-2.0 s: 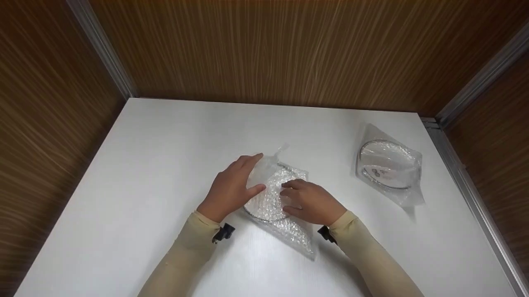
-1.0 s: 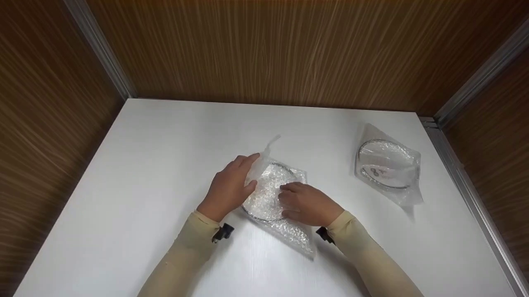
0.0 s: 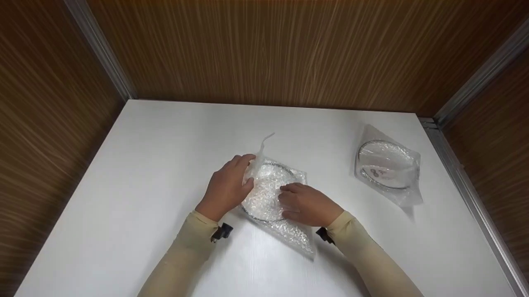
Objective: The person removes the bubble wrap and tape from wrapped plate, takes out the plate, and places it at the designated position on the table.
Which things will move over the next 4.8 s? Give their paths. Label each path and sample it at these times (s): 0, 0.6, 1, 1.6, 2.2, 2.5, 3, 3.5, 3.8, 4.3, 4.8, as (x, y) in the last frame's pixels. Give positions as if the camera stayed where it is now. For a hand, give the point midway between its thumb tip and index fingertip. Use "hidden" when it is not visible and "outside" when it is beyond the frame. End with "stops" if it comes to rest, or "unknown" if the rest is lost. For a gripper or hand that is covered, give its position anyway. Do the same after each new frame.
clear bubble wrap sheet: (275, 200) (275, 199) (272, 198) (270, 198) (267, 198) stops
left hand: (258, 166) (259, 165) (250, 161) (242, 160) (226, 152) (217, 153) (214, 163) (222, 166) (257, 180) (254, 190) (253, 197)

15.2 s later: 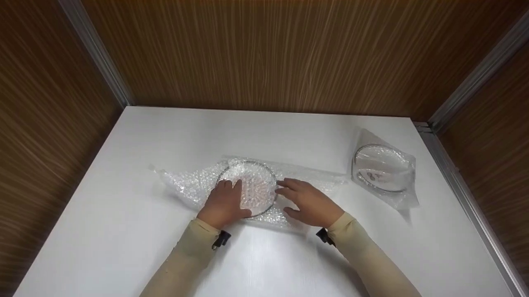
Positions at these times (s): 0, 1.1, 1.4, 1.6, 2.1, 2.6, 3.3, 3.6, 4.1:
left hand: (249, 195) (244, 201) (245, 198) (247, 199) (255, 204) (258, 204) (259, 204) (259, 203) (257, 199)
right hand: (285, 196) (282, 210) (281, 214) (279, 219) (277, 217) (282, 213) (286, 215) (285, 213) (288, 206)

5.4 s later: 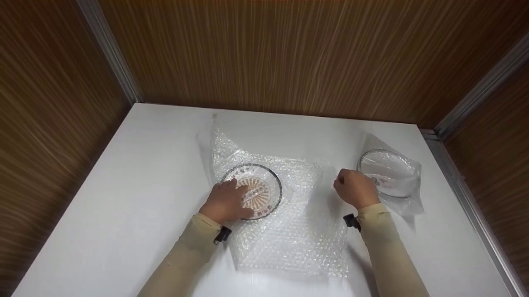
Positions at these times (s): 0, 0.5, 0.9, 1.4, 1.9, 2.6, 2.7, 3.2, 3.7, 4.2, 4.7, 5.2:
left hand: (252, 198) (253, 200) (253, 201) (253, 201) (254, 202) (292, 196) (297, 196) (298, 194) (293, 192) (291, 193) (287, 195) (290, 189)
right hand: (343, 180) (316, 193) (315, 201) (314, 201) (308, 200) (313, 204) (312, 203) (312, 201) stops

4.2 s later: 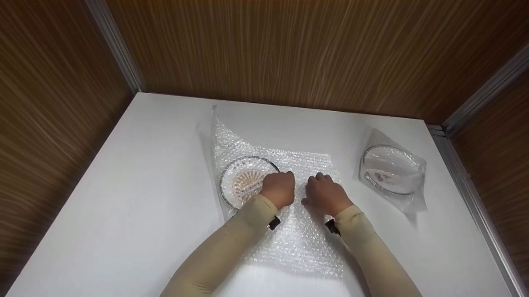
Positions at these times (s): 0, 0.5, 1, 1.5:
left hand: (292, 187) (287, 189) (290, 183) (273, 173)

